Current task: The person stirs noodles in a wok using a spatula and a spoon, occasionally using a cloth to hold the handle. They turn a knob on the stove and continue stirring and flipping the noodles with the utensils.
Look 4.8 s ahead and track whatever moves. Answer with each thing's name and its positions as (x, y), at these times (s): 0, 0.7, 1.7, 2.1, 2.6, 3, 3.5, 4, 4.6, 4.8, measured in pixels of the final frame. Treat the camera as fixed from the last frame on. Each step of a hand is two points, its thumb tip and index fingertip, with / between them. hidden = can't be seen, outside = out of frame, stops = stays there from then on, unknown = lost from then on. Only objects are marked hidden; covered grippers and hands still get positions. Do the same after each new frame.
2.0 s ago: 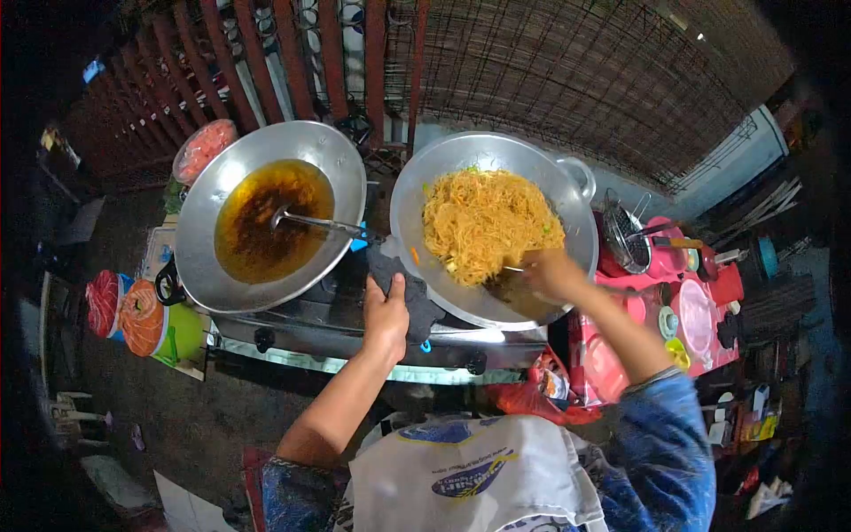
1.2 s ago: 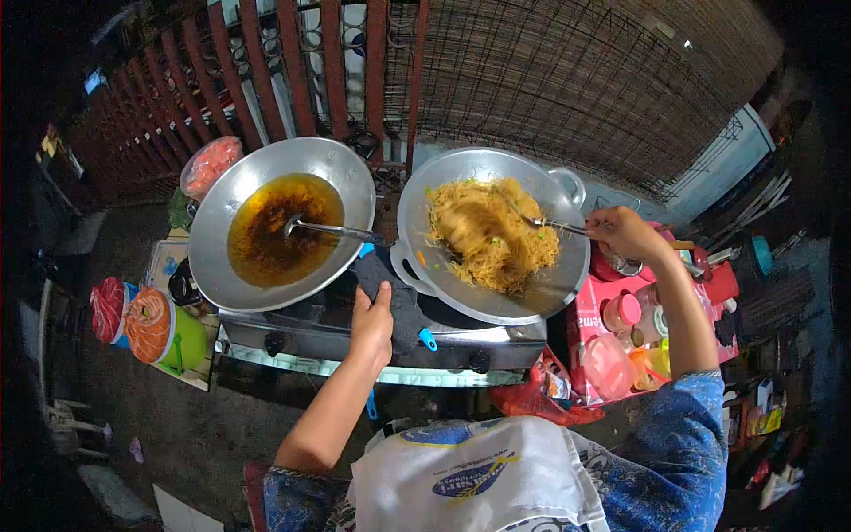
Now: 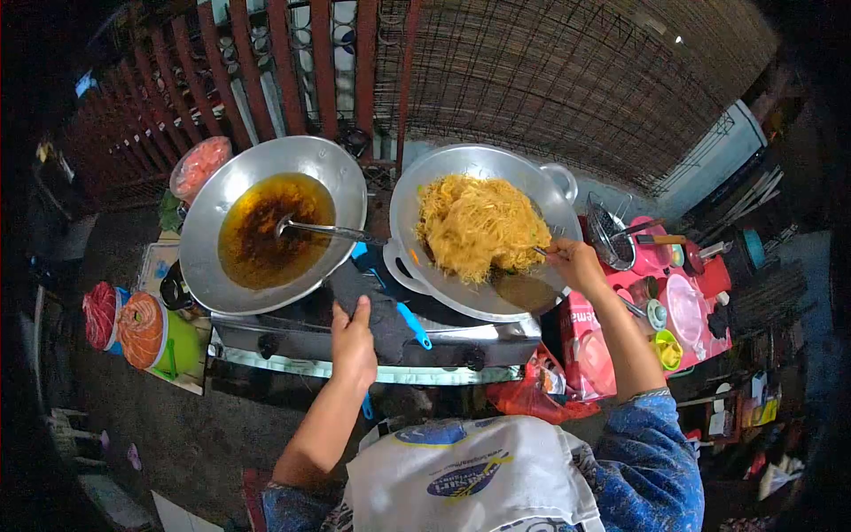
metal slotted spatula: (556, 257) (570, 223) (567, 246) (525, 267) (563, 233) (571, 245) (504, 228) (583, 242) (545, 251) (557, 240)
dark grey cloth: (370, 306) (345, 361) (350, 360) (364, 351) (392, 301) (403, 293) stops
left hand: (364, 293)/(357, 283) (331, 353)/(326, 336) (338, 350)/(336, 335) (351, 336)/(347, 322) (383, 279)/(375, 272) (395, 269)/(387, 257) (396, 266)/(386, 257) (399, 266)/(384, 264) (397, 266)/(368, 268) (396, 269)/(370, 270)
right hand: (548, 255)/(549, 250) (578, 224)/(578, 219) (584, 224)/(589, 221) (510, 261)/(513, 257) (576, 236)/(578, 241) (583, 236)/(582, 236) (508, 226)/(505, 223) (599, 235)/(601, 236) (537, 252)/(533, 244) (548, 240)/(547, 234)

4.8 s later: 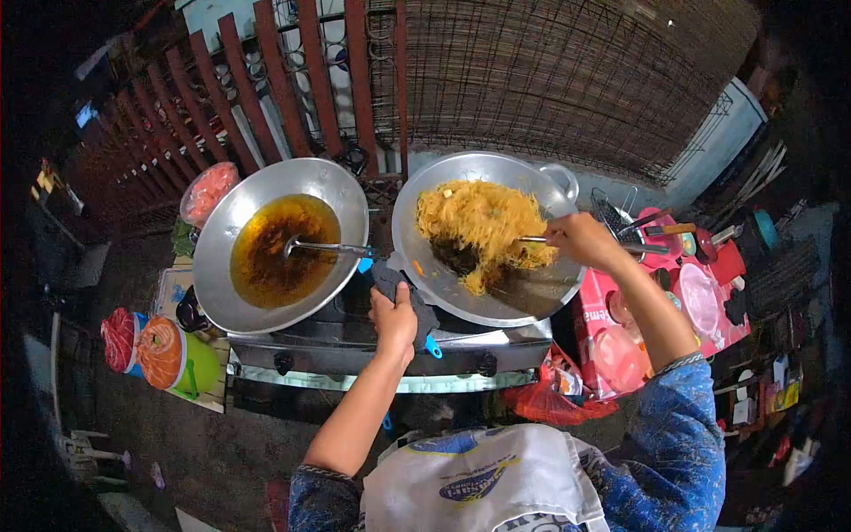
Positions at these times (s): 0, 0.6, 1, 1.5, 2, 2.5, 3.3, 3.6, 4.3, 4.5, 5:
metal slotted spatula: (558, 241) (567, 219) (576, 255) (552, 257) (561, 255) (586, 222) (603, 191) (565, 234) (579, 203) (574, 193) (565, 161)
dark grey cloth: (406, 301) (408, 299) (404, 294) (402, 291) (400, 289) (404, 297) (399, 291) stops
right hand: (549, 241)/(548, 235) (577, 216)/(581, 219) (569, 255)/(572, 251) (544, 253)/(542, 249) (558, 251)/(550, 246) (590, 221)/(584, 216) (601, 192)/(602, 190) (528, 228)/(523, 223) (572, 204)/(571, 197) (576, 192)/(576, 188) (571, 159)/(570, 160)

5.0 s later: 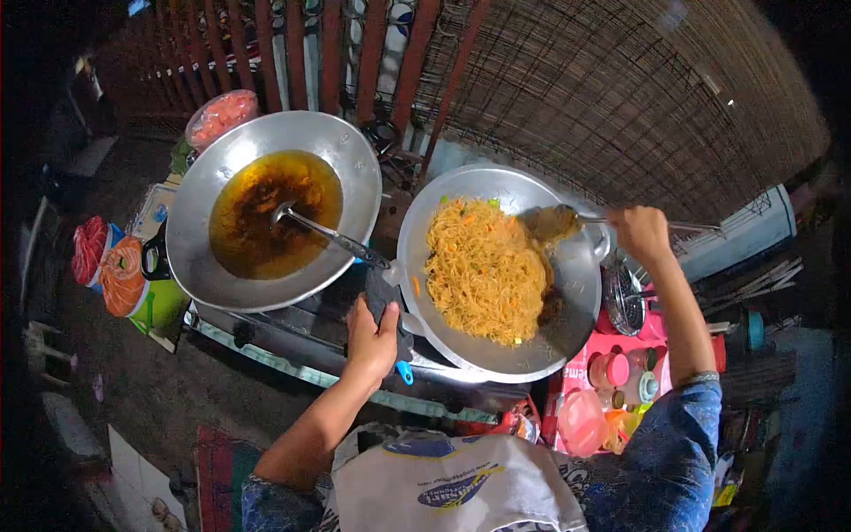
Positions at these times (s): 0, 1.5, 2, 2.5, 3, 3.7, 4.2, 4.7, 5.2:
metal slotted spatula: (612, 221) (587, 223) (588, 225) (573, 264) (599, 252) (624, 231) (574, 258) (626, 236) (584, 280)
right hand: (618, 222)/(617, 221) (575, 221)/(579, 218) (600, 229)/(599, 221) (559, 267)/(556, 263) (594, 251)/(593, 248) (625, 233)/(627, 233) (555, 255)/(554, 252) (617, 237)/(619, 235) (566, 277)/(566, 275)

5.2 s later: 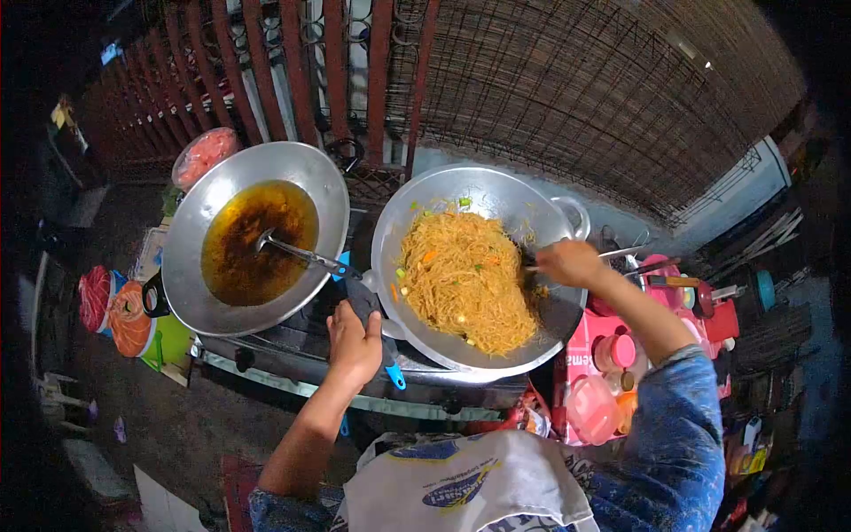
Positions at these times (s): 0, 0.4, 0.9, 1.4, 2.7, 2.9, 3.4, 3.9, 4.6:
metal slotted spatula: (565, 263) (564, 269) (588, 236) (610, 232) (609, 229) (579, 272) (564, 270) (594, 242) (590, 246)
dark grey cloth: (367, 306) (365, 306) (342, 311) (368, 313) (365, 309) (363, 310) (365, 307) (345, 324) (335, 322)
left hand: (376, 312)/(349, 299) (375, 310)/(341, 299) (348, 312)/(325, 302) (367, 303)/(358, 291) (369, 310)/(352, 299) (370, 310)/(355, 297) (370, 311)/(352, 298) (352, 326)/(338, 311) (341, 328)/(327, 310)
right hand: (546, 264)/(546, 262) (541, 266)/(540, 263) (597, 237)/(593, 233) (604, 236)/(605, 233) (605, 228)/(602, 224) (574, 272)/(575, 264) (537, 270)/(541, 264) (594, 242)/(598, 239) (589, 247)/(587, 233)

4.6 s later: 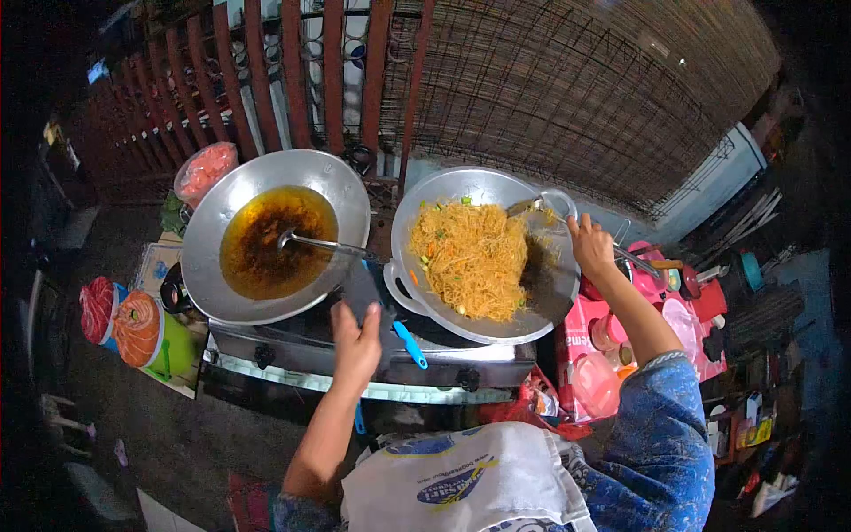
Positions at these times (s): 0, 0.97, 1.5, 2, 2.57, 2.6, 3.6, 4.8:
metal slotted spatula: (578, 229) (571, 276) (453, 316) (471, 305) (457, 286) (461, 287) (477, 308) (465, 304)
dark grey cloth: (367, 301) (379, 316) (431, 398) (440, 412) (412, 384) (413, 386) (418, 437) (429, 423)
blue silicone spatula: (392, 317) (392, 317) (392, 317) (365, 269) (551, 347) (551, 339) (540, 294) (552, 265)
left hand: (374, 304)/(358, 292) (388, 323)/(366, 300) (453, 360)/(457, 343) (446, 338)/(470, 326) (420, 302)/(439, 321) (423, 304)/(441, 325) (427, 355)/(441, 369) (439, 361)/(451, 363)
right hand: (578, 230)/(575, 218) (572, 275)/(566, 258) (480, 349)/(479, 353) (394, 335)/(396, 319) (569, 410)/(568, 391) (571, 403)/(571, 384) (567, 336)/(568, 315) (563, 320)/(568, 294)

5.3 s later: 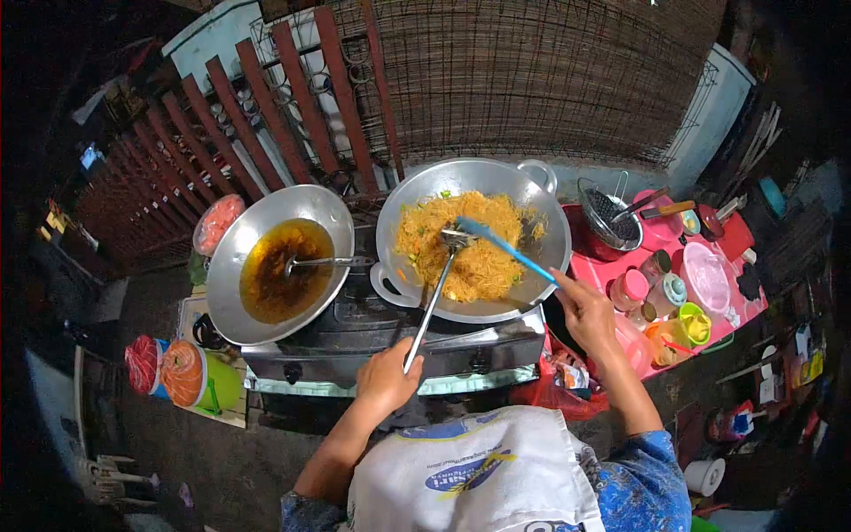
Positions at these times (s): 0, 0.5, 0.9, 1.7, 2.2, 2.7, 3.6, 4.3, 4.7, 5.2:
metal slotted spatula: (432, 303) (441, 302) (439, 295) (438, 283) (409, 275) (433, 299) (428, 295) (405, 292) (393, 288) (370, 291)
dark grey cloth: (399, 418) hidden hidden hidden hidden (426, 393) (416, 398) (396, 400) (387, 397) (361, 402)
blue silicone spatula: (508, 247) (509, 231) (517, 228) (506, 206) (528, 222) (533, 240) (498, 245) (527, 228) (531, 268) (375, 314)
left hand: (420, 359)/(417, 340) (415, 367)/(412, 341) (411, 364)/(409, 337) (406, 356)/(408, 326) (395, 343)/(392, 318) (427, 364)/(434, 348) (419, 363)/(421, 342) (399, 361)/(400, 340) (387, 353)/(394, 333) (367, 354)/(378, 336)
right hand: (562, 294)/(554, 269) (561, 273)/(549, 245) (559, 280)/(550, 253) (547, 263)/(541, 231) (561, 273)/(556, 251) (554, 266)/(535, 269) (551, 300)/(538, 273) (560, 280)/(558, 255) (558, 310)/(545, 307) (394, 355)/(400, 335)

